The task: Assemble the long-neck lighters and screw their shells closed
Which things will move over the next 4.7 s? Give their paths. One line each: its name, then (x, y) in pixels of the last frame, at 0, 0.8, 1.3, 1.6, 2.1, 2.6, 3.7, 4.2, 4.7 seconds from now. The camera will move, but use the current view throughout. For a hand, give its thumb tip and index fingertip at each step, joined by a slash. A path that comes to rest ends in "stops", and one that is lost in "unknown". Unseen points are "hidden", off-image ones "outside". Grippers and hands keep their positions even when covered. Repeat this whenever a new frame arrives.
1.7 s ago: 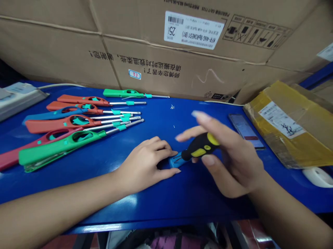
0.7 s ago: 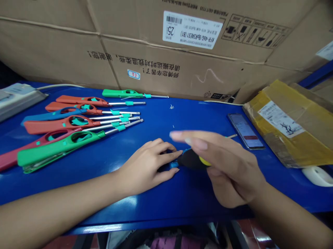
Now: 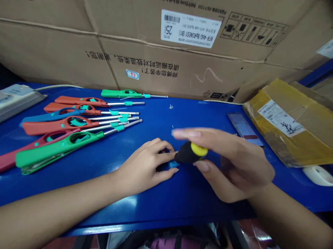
black and yellow screwdriver: (188, 153) (190, 157) (194, 146) (192, 146) (193, 152) (196, 148) (188, 152) (190, 157) (191, 155)
right hand: (198, 163)/(183, 146) (197, 164)/(183, 141) (197, 159)/(181, 130) (194, 158)/(180, 131) (193, 161)/(183, 139) (192, 163)/(183, 135) (199, 160)/(176, 147) (190, 164)/(177, 146) (186, 165)/(180, 148)

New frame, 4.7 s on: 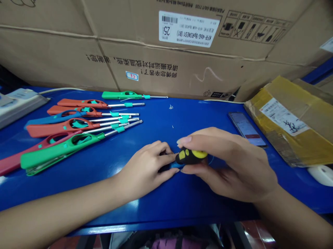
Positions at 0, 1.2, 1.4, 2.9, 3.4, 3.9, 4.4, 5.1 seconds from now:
black and yellow screwdriver: (188, 156) (189, 124) stops
blue long-neck lighter: (176, 165) (173, 154) (167, 144) (174, 155) (166, 164) (160, 173) stops
left hand: (178, 168)/(178, 162) (160, 160)/(167, 152) (158, 153)/(168, 139) (174, 165)/(177, 149) (175, 170)/(172, 170) (185, 176)/(174, 187) (185, 181)/(170, 187) (186, 178)/(174, 186)
right hand: (184, 166)/(177, 149) (200, 125)/(195, 119) (208, 135)/(202, 133) (195, 150)/(187, 146) (187, 167)/(184, 170) (192, 163)/(181, 168) (195, 167)/(179, 172) (189, 163)/(185, 171)

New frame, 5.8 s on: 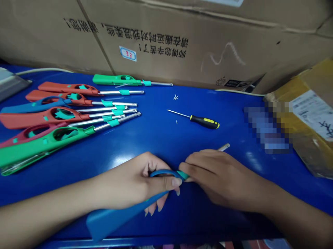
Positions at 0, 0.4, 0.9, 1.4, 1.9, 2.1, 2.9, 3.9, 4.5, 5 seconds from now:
blue long-neck lighter: (157, 181) (179, 152) (204, 95) (214, 86) (215, 93) stops
green lighter body shell: (48, 143) (48, 143) (48, 143) (48, 143) (29, 158) (65, 143) (184, 162) (179, 167) (183, 179) (192, 199)
metal lighter neck with wires: hidden hidden hidden hidden hidden hidden hidden (239, 191) (232, 195) (241, 179)
teal lighter trigger: hidden hidden hidden hidden hidden hidden hidden (190, 162) (194, 172) (202, 157)
clear lighter fuel tank: hidden hidden hidden hidden hidden hidden hidden hidden (165, 174) (164, 161)
left hand: (193, 189)/(173, 201) (176, 162)/(173, 159) (200, 101)/(200, 88) (212, 88)/(212, 76) (75, 137)/(81, 126) (45, 154)/(60, 140) (177, 174)/(190, 155) (166, 175)/(169, 164) (171, 181)/(171, 175) (173, 163)/(173, 160)
right hand: (195, 175)/(182, 177) (206, 145)/(199, 143) (204, 133)/(200, 117) (213, 126)/(206, 120) (214, 127)/(206, 120) (213, 127)/(205, 121) (215, 124)/(208, 118) (209, 178)/(216, 177) (206, 177)/(206, 178) (208, 160)/(208, 162)

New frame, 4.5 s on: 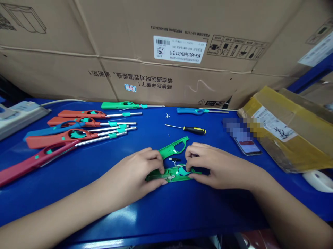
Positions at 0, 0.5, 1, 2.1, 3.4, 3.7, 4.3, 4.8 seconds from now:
green lighter body shell: (173, 175) (177, 183) (177, 183) (177, 183) (177, 183) (177, 183) (180, 182) (170, 169)
metal lighter neck with wires: (197, 172) (201, 161) (206, 162) (224, 156) (224, 156) (224, 156) (224, 156) (208, 155)
teal lighter trigger: (182, 171) (185, 157) (185, 157) (182, 154) (175, 160) (175, 160) (201, 143) (201, 146)
clear lighter fuel tank: (160, 177) (160, 165) (159, 166) (159, 168) (155, 158) (154, 159) (165, 152) (165, 152)
left hand: (165, 180)/(165, 176) (166, 165)/(166, 164) (165, 169)/(163, 161) (162, 168)/(164, 166) (172, 166)/(174, 155) (171, 162)/(173, 154) (176, 190)/(177, 172) (162, 170)/(160, 161)
right hand: (191, 174)/(192, 175) (192, 161)/(193, 163) (200, 166)/(202, 163) (176, 157)/(174, 154) (182, 165)/(183, 163) (179, 167)/(180, 158) (202, 145)/(195, 144) (197, 157)/(196, 153)

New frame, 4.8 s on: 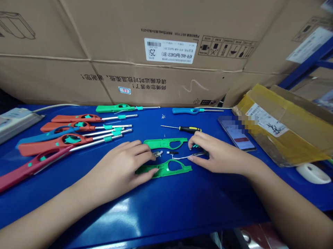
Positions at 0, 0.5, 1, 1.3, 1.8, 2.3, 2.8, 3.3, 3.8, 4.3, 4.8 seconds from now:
metal lighter neck with wires: (199, 154) (201, 153) (195, 158) (196, 160) (196, 165) (198, 164) (201, 160) (199, 164) stops
teal lighter trigger: (195, 145) (201, 149) (199, 156) (198, 158) (196, 159) (203, 159) (206, 155) (204, 160) (203, 161) (204, 163) (205, 163)
left hand: (157, 171)/(156, 162) (158, 177)/(156, 168) (158, 177)/(156, 167) (161, 178)/(164, 160) (163, 175)/(165, 163) (162, 174)/(163, 163) (161, 172)/(163, 161) (161, 174)/(165, 161) (162, 173)/(165, 164) (162, 173)/(163, 166) (163, 174)/(164, 167)
right hand: (192, 156)/(191, 152) (191, 156)/(193, 155) (189, 164)/(191, 163) (188, 166)/(189, 165) (190, 173)/(187, 164) (199, 167)/(198, 167) (198, 164)/(198, 164) (198, 167)/(197, 166) (195, 168)/(195, 169) (196, 167)/(196, 171) (196, 167)/(199, 171)

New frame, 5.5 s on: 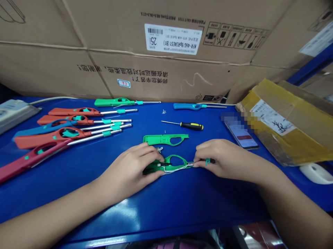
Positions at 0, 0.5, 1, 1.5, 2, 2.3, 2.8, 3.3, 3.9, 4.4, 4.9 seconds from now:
teal lighter trigger: (208, 161) (208, 164) (205, 153) (206, 163) (201, 150) (201, 149) (189, 145) (183, 155) (194, 154) (194, 160) (197, 158)
left hand: (163, 171)/(165, 164) (164, 171)/(168, 160) (162, 170)/(166, 160) (163, 169)/(166, 159) (162, 170)/(166, 160) (162, 169)/(166, 159) (162, 171)/(164, 165) (162, 169)/(168, 167) (163, 171)/(168, 169) (163, 173)/(168, 170) (162, 168)/(172, 163)
right hand: (197, 164)/(202, 169) (196, 167)/(199, 168) (190, 165)/(195, 167) (190, 166)/(191, 166) (186, 160)/(191, 162) (185, 160)/(192, 160) (187, 149)/(184, 148) (182, 157)/(180, 157) (192, 162)/(188, 163) (191, 170)/(190, 167) (190, 165)/(189, 166)

